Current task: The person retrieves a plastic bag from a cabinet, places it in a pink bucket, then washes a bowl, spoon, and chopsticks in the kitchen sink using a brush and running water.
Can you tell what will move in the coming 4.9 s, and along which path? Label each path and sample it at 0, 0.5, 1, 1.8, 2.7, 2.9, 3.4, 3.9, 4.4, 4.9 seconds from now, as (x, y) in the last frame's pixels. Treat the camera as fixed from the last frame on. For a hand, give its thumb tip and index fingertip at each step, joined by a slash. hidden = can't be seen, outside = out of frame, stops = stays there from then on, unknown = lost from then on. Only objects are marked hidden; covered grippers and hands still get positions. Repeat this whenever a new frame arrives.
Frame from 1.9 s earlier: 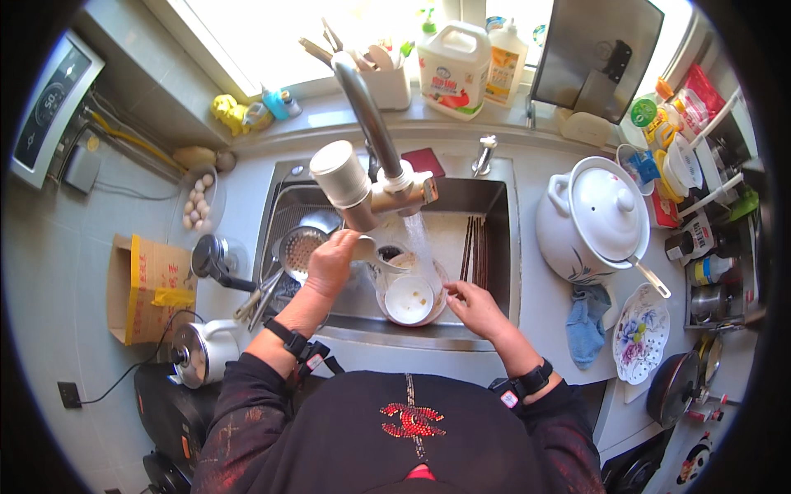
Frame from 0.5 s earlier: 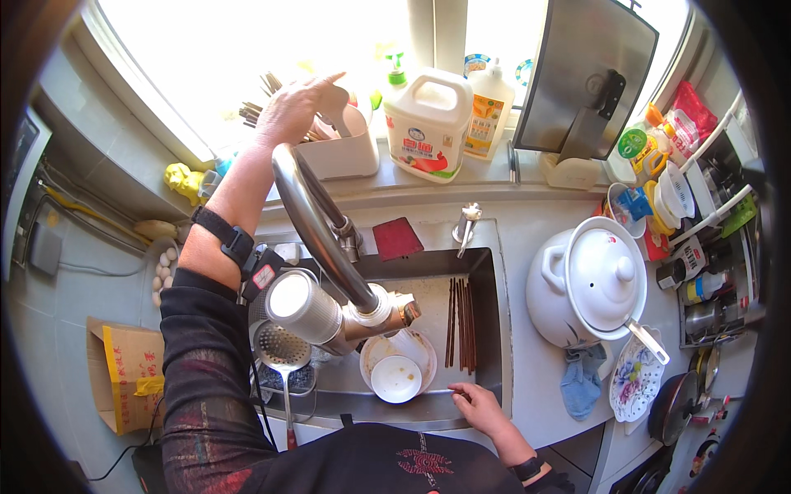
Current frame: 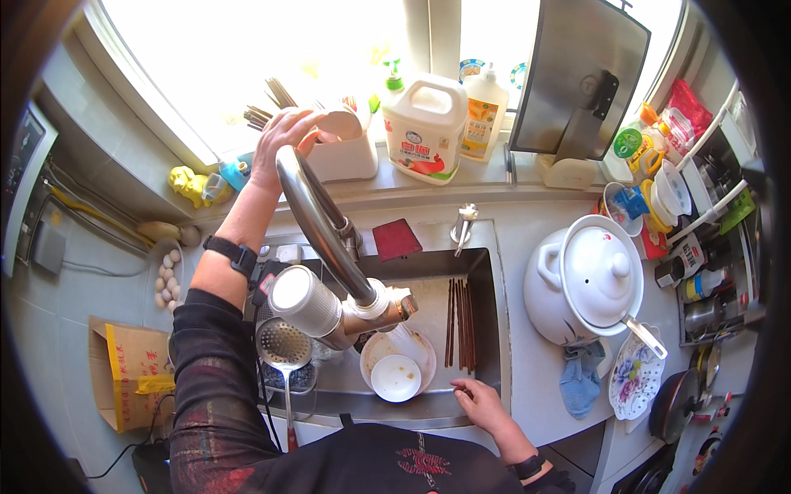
small white bowl: (395, 377) (395, 377) (395, 377) (395, 377) (395, 377) (395, 377) (395, 377) (398, 372) (393, 354) (399, 347)
left hand: (315, 135)/(323, 109) (321, 144)/(331, 140) (318, 145)/(329, 138) (359, 375)/(352, 355) (369, 251)/(370, 249) (361, 243)/(362, 242) (363, 349)/(351, 331) (384, 374)/(381, 365) (381, 361)/(381, 356) (391, 347)/(390, 335)
right hand: (458, 393)/(455, 384) (459, 398)/(456, 389) (446, 390)/(444, 381) (442, 374)/(438, 360) (469, 410)/(468, 400) (463, 409)/(462, 398) (431, 388)/(425, 382) (420, 384)/(424, 383) (405, 381)/(406, 381) (414, 374)/(414, 369)

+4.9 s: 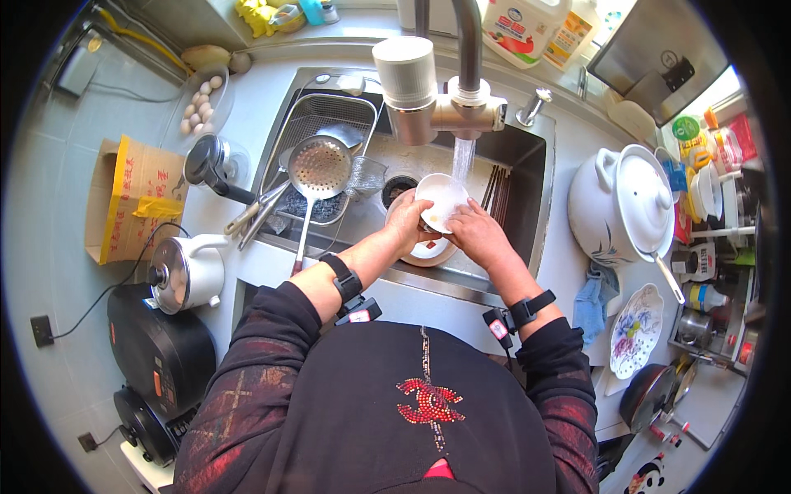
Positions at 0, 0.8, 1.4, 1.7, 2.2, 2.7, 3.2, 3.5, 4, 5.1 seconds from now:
small white bowl: (440, 201) (438, 200) (449, 194) (442, 208) (446, 213) (459, 201) (453, 194) (446, 193) (437, 194) (442, 199)
gray mesh scrubbing cloth: (366, 175) (366, 175) (366, 175) (366, 175) (369, 193) (422, 222) (448, 226) (465, 229) hidden hidden
left hand: (430, 200)/(429, 193) (426, 195)/(424, 188) (437, 195)/(438, 183) (435, 201)/(433, 192) (361, 189)/(366, 180) (413, 196)/(423, 182) (435, 198)/(443, 196) (429, 191)/(441, 192) (425, 203)/(431, 203) (430, 218)/(429, 192)
right hand: (445, 236)/(446, 231) (436, 234)/(440, 230) (435, 228)/(432, 225) (428, 234)/(433, 235) (436, 243)/(442, 243) (447, 236)/(447, 236) (448, 236)/(446, 213) (446, 236)/(463, 203) (444, 219)/(450, 209) (468, 202)/(467, 195)

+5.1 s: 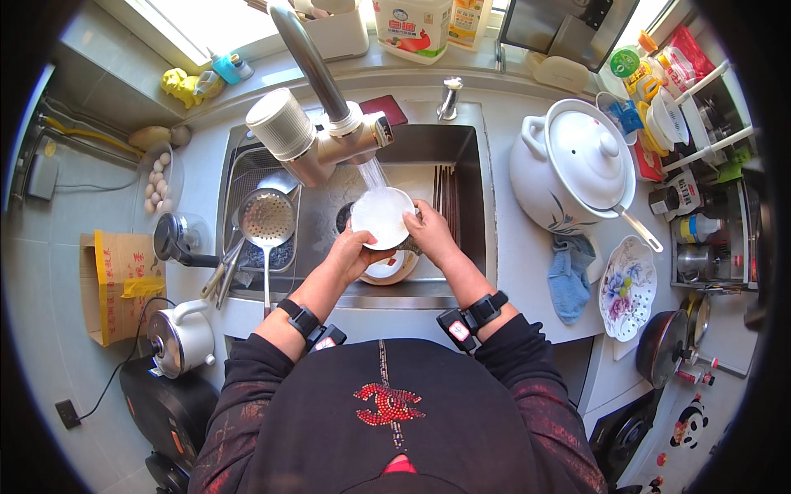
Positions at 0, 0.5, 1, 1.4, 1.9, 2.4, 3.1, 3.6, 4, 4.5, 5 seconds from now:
small white bowl: (382, 217) (391, 233) (380, 228) (384, 225) (382, 227) (383, 212) (374, 229) (385, 230) (380, 222) (394, 223) (378, 207)
gray mesh scrubbing cloth: hidden hidden (397, 228) (375, 258) (371, 249) (374, 245) (378, 239) (376, 254) (378, 242) (411, 246) (382, 230)
left hand: (375, 239)/(372, 214) (380, 239)/(378, 223) (364, 220)/(363, 211) (360, 215)/(363, 206) (366, 218)/(362, 206) (377, 208)/(366, 200) (359, 214)/(363, 210) (365, 212)/(369, 208) (375, 208)/(367, 202) (374, 200)/(395, 199) (369, 204)/(355, 193)
right hand: (408, 213)/(408, 206) (416, 222)/(408, 211) (395, 207)/(392, 185) (365, 255)/(359, 237) (372, 256)/(366, 246) (378, 246)/(374, 238) (388, 257)/(375, 247) (381, 269)/(369, 255) (372, 255)/(375, 250) (410, 221)/(399, 218) (363, 245)/(362, 231)

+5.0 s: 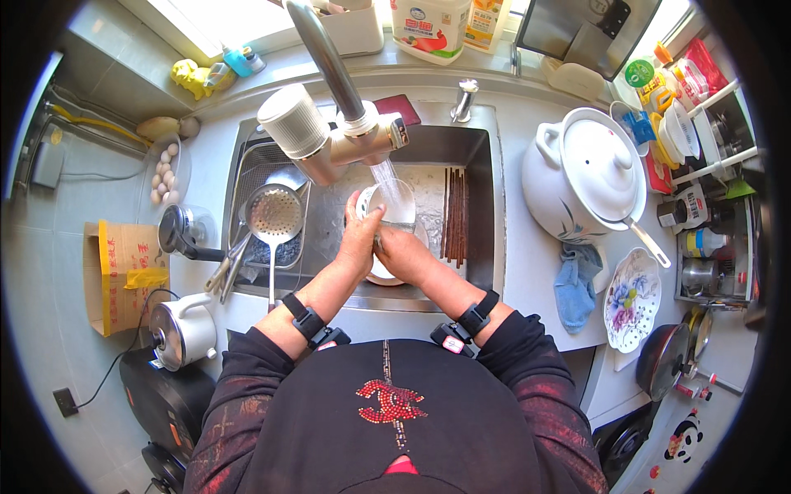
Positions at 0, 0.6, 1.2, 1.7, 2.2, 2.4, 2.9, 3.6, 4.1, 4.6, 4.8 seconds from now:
small white bowl: (388, 207) (388, 221) (394, 223) (382, 225) (390, 224) (397, 215) (392, 224) (393, 225) (399, 225) (406, 203) (401, 216)
left hand: (379, 204)/(365, 192) (371, 205)/(375, 202) (372, 211)/(382, 211) (367, 203)/(376, 207) (374, 208)/(378, 205) (379, 210)/(378, 203) (374, 209)/(379, 210) (373, 208)/(381, 211) (390, 223)/(391, 215) (394, 217)/(401, 214) (382, 213)/(391, 211)
right hand: (371, 245)/(371, 232) (397, 249)/(382, 238) (382, 231)/(388, 217) (396, 249)/(390, 232) (404, 246)/(401, 237) (378, 249)/(378, 238) (387, 258)/(386, 243) (380, 260)/(386, 254) (419, 253)/(422, 254) (403, 244)/(404, 240) (395, 258)/(391, 232)

